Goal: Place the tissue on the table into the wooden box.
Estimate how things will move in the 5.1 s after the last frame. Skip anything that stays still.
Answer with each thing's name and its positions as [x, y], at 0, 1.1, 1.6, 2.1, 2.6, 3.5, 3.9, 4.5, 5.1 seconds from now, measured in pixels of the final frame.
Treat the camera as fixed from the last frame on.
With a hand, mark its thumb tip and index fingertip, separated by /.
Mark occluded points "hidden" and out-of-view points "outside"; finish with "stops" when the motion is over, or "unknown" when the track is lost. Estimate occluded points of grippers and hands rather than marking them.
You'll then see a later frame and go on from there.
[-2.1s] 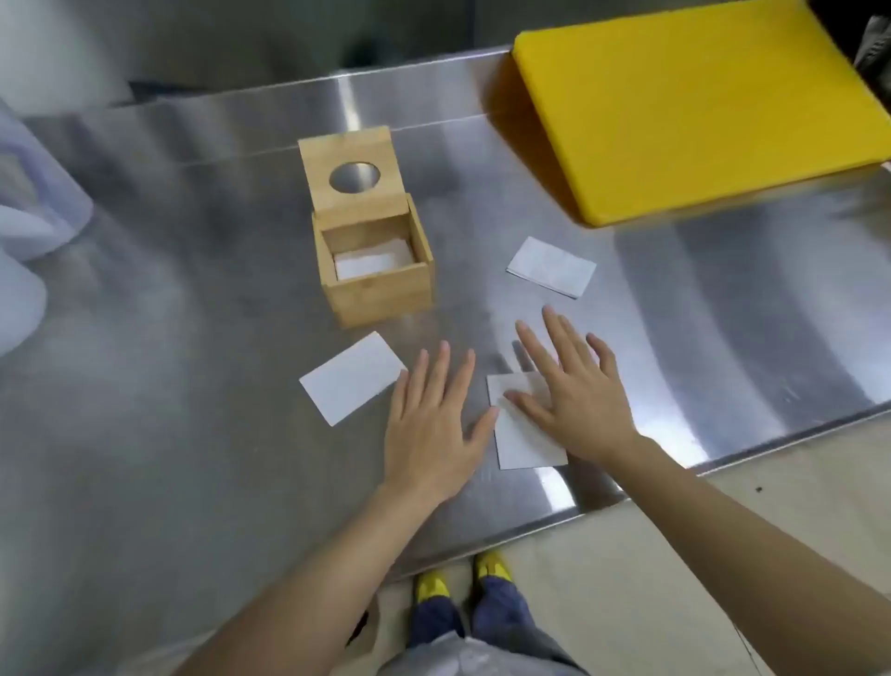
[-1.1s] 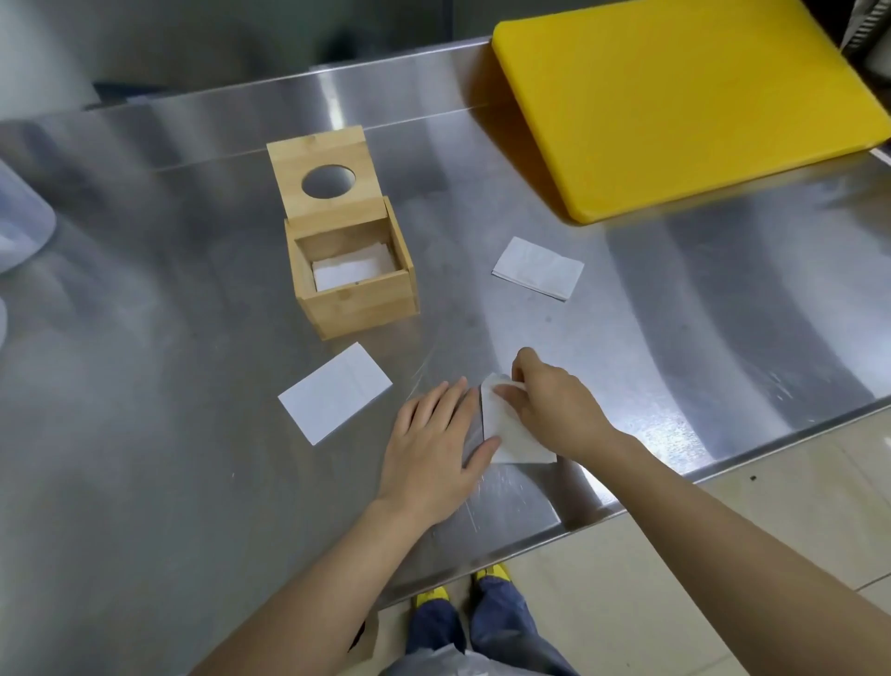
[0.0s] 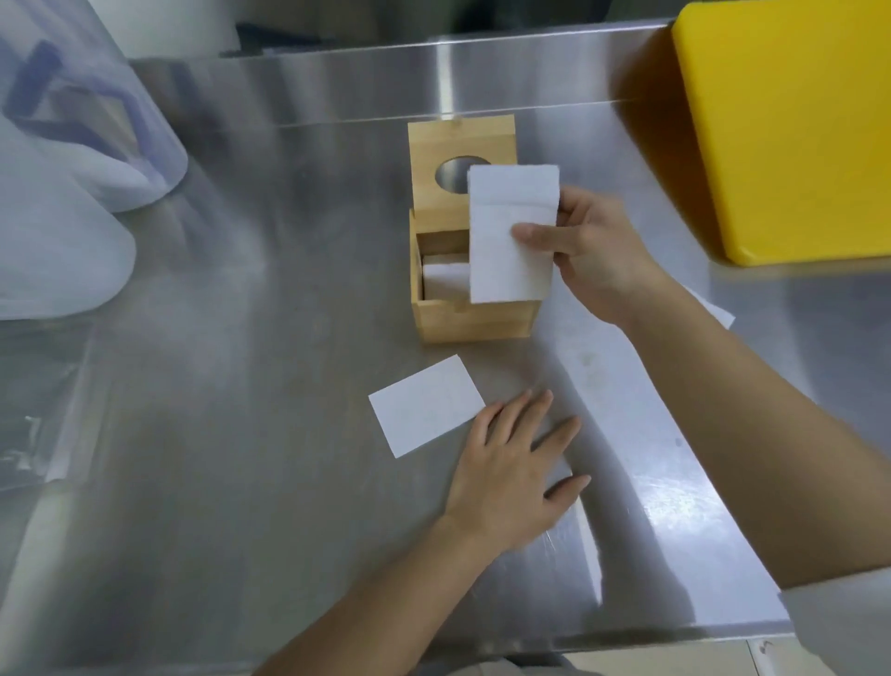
folded white tissue: [511, 233] [434, 283] [438, 282] [457, 281] [457, 281] [457, 281] hidden hidden hidden
folded white tissue: [427, 406] [427, 406] [427, 406] [427, 406] [422, 408] [406, 392] [448, 264] [449, 284] [450, 281]
right hand: [514, 234]/[507, 206] [448, 273]/[426, 274] [460, 271]/[445, 274] [436, 264]/[426, 267] [432, 380]/[419, 370] [435, 391]/[411, 360] [453, 242]/[451, 241] [471, 265]/[462, 265] [469, 261]/[459, 251]

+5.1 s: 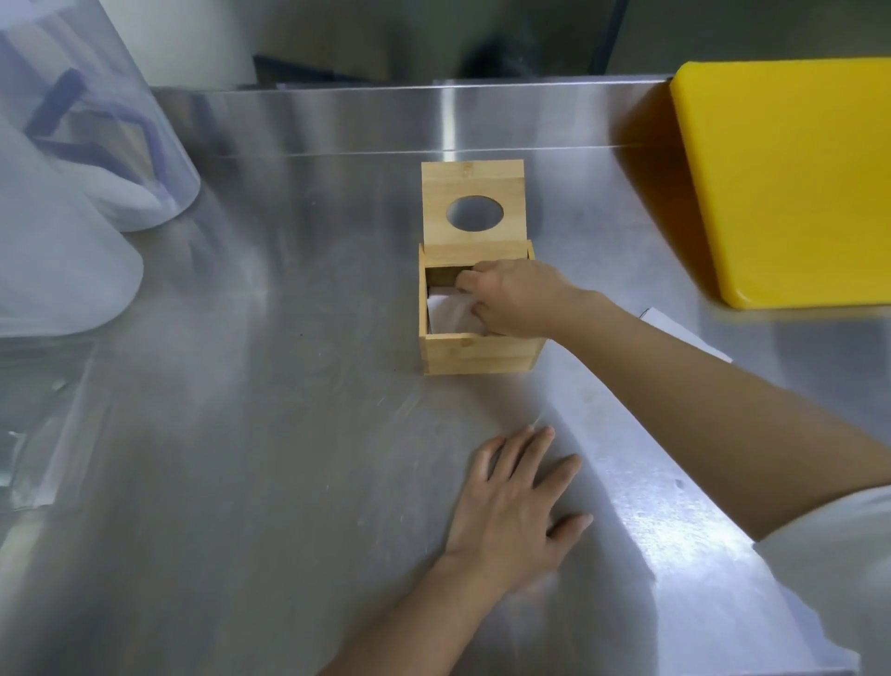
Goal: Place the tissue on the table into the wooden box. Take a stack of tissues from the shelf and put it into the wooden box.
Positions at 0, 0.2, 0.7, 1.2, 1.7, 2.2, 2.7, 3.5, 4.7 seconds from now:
folded white tissue: [682, 333] [682, 333] [671, 350] [671, 349] [631, 301] [464, 299] [457, 314] [457, 314] [474, 298]
left hand: [582, 511]/[566, 457] [585, 510]/[568, 460] [582, 509]/[566, 457] [583, 509]/[567, 457] [583, 509]/[566, 458] [586, 512]/[569, 462] [582, 513]/[566, 460] [582, 513]/[567, 459] [464, 196]/[474, 158]
right hand: [476, 295]/[466, 284] [514, 291]/[506, 290] [695, 335]/[694, 324] [686, 362]/[704, 352] [652, 313]/[648, 282] [488, 291]/[484, 290] [492, 299]/[478, 299] [486, 293]/[467, 283] [460, 66]/[444, 68]

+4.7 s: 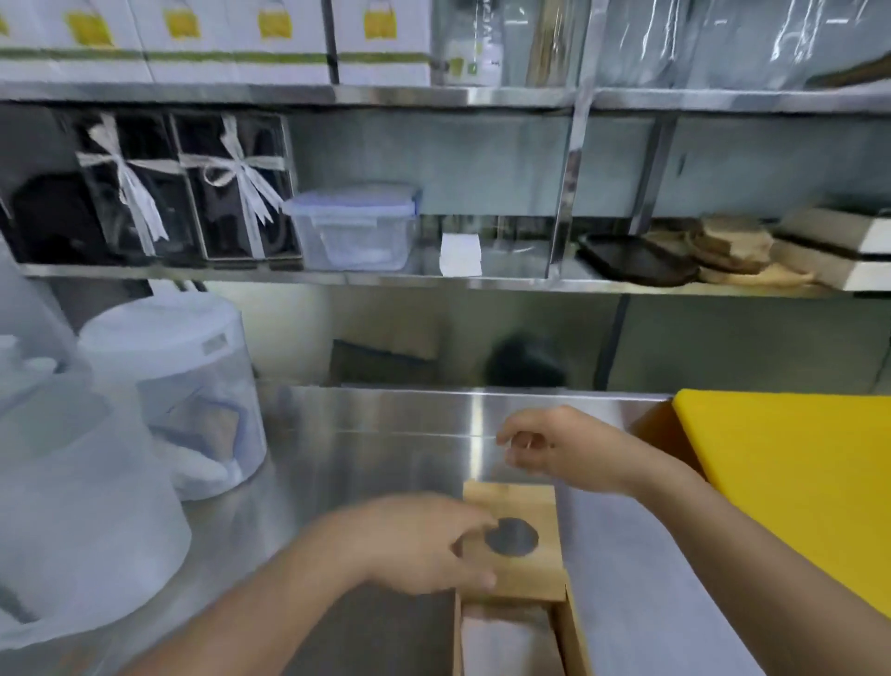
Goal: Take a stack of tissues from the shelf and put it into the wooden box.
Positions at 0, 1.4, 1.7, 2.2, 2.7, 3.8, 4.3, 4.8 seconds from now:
stack of white tissues: [461, 255] [467, 263] [468, 278] [481, 325] [491, 366] [514, 546] [524, 627] [513, 629]
left hand: [507, 576]/[513, 519] [448, 263]/[454, 268] [439, 256]/[459, 290] [434, 282]/[458, 326] [467, 359]/[472, 373] [474, 534]/[475, 539] [483, 620]/[478, 620] [473, 612]/[466, 637]
right hand: [503, 450]/[490, 442] [483, 261]/[488, 267] [490, 278]/[493, 284] [509, 319]/[502, 325] [518, 355]/[513, 364] [550, 536]/[530, 554] [554, 609]/[580, 650] [537, 613]/[566, 632]

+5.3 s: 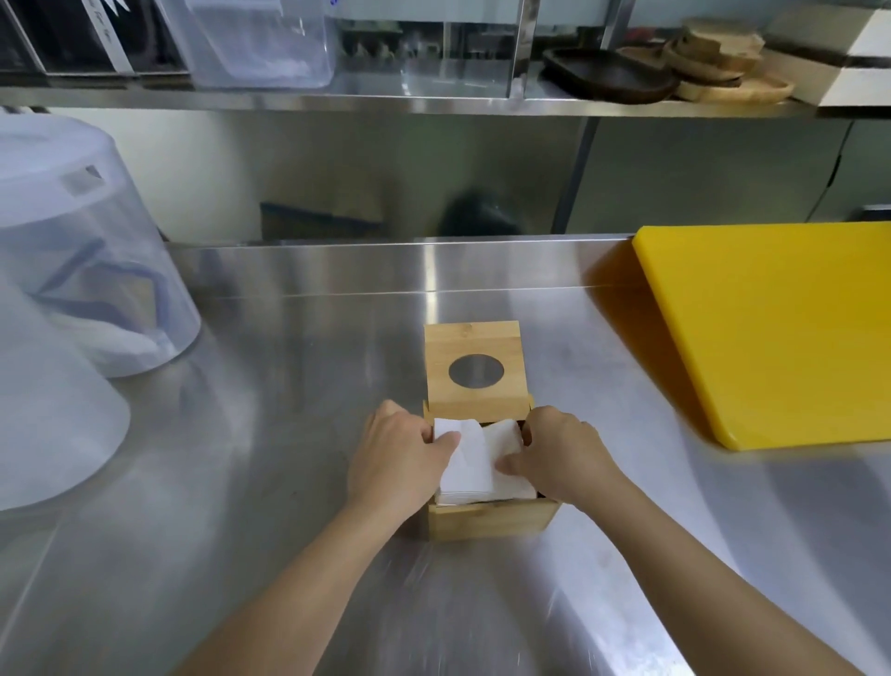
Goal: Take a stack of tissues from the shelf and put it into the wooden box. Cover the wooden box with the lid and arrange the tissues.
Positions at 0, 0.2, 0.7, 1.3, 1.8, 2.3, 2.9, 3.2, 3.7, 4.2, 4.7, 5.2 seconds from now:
stack of white tissues: [480, 460] [481, 467] [494, 464] [501, 466] [496, 472] [497, 468] [514, 467] stops
left hand: [449, 424]/[425, 465] [460, 437]/[444, 445] [478, 476]/[477, 478] [497, 472]/[485, 470] [475, 452]/[462, 459] [463, 466]/[457, 472] [423, 373]/[422, 382] [428, 369]/[473, 395] [458, 452]/[448, 400] [429, 415]/[448, 407] [471, 462]/[467, 416] [479, 479]/[433, 417]
right hand: [502, 448]/[532, 447] [506, 450]/[519, 441] [507, 450]/[525, 440] [546, 468]/[539, 473] [531, 445]/[521, 450] [510, 470]/[514, 451] [537, 356]/[533, 356] [540, 353]/[502, 365] [520, 410]/[502, 388] [557, 391]/[541, 393] [534, 426]/[521, 384] [532, 446]/[518, 404]

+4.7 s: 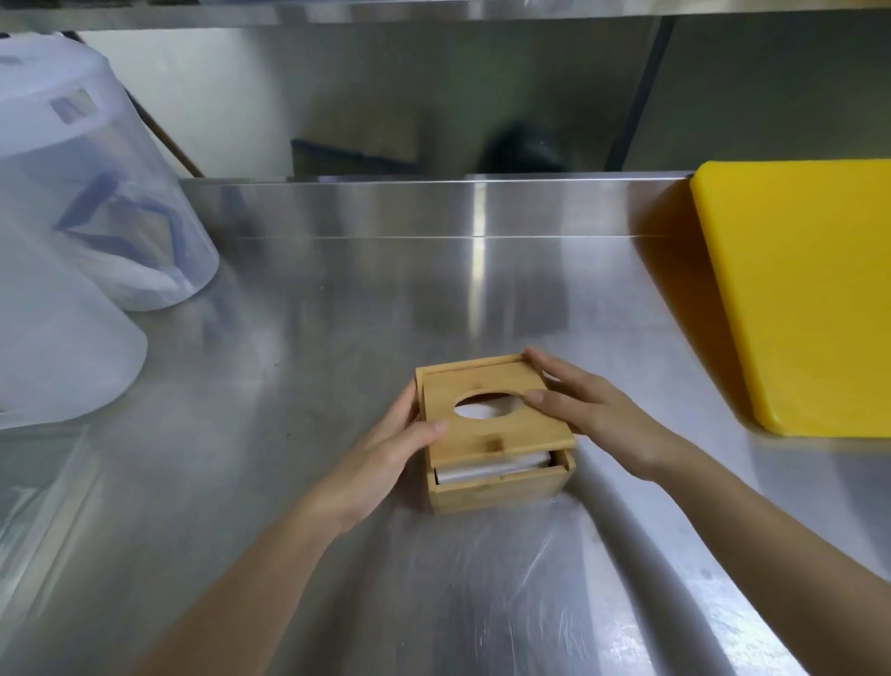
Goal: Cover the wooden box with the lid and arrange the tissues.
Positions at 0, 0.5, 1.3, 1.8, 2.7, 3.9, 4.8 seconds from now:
stack of white tissues: [490, 463] [490, 463] hidden hidden hidden [508, 418] [501, 422]
left hand: [447, 423]/[450, 374] [456, 441]/[420, 372] [466, 419]/[483, 378] [470, 416]/[475, 380] [474, 414]/[477, 388] [494, 405]/[498, 412] [476, 413]/[466, 423]
right hand: [527, 390]/[522, 342] [522, 411]/[515, 365] [483, 393]/[468, 371] [483, 394]/[472, 390] [485, 405]/[491, 415] [502, 413]/[485, 406] [501, 405]/[494, 408]

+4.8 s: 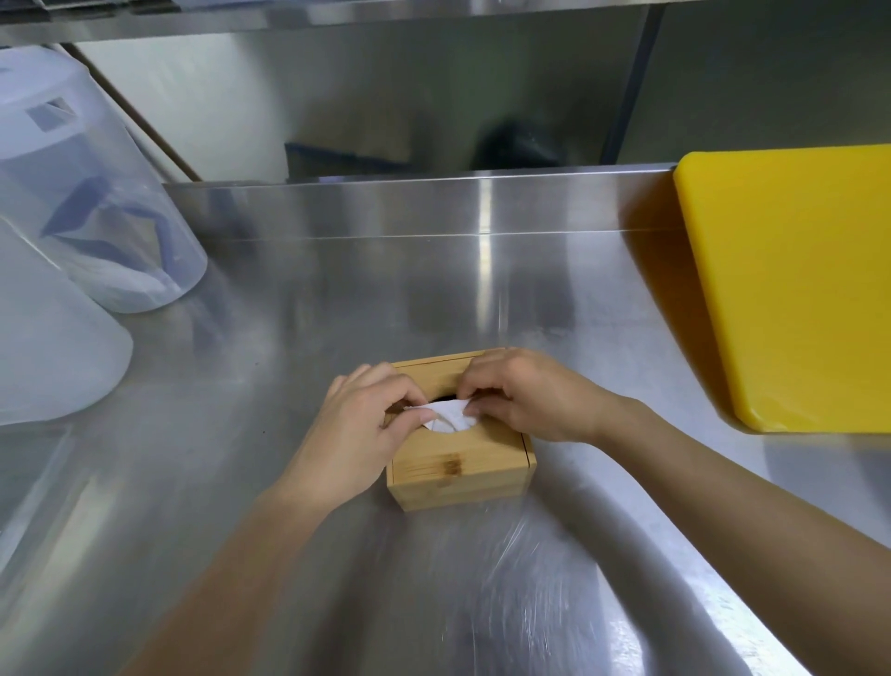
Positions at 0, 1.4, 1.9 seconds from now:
left hand: [437, 408]/[428, 418] [423, 391]/[429, 405] [411, 392]/[413, 402]

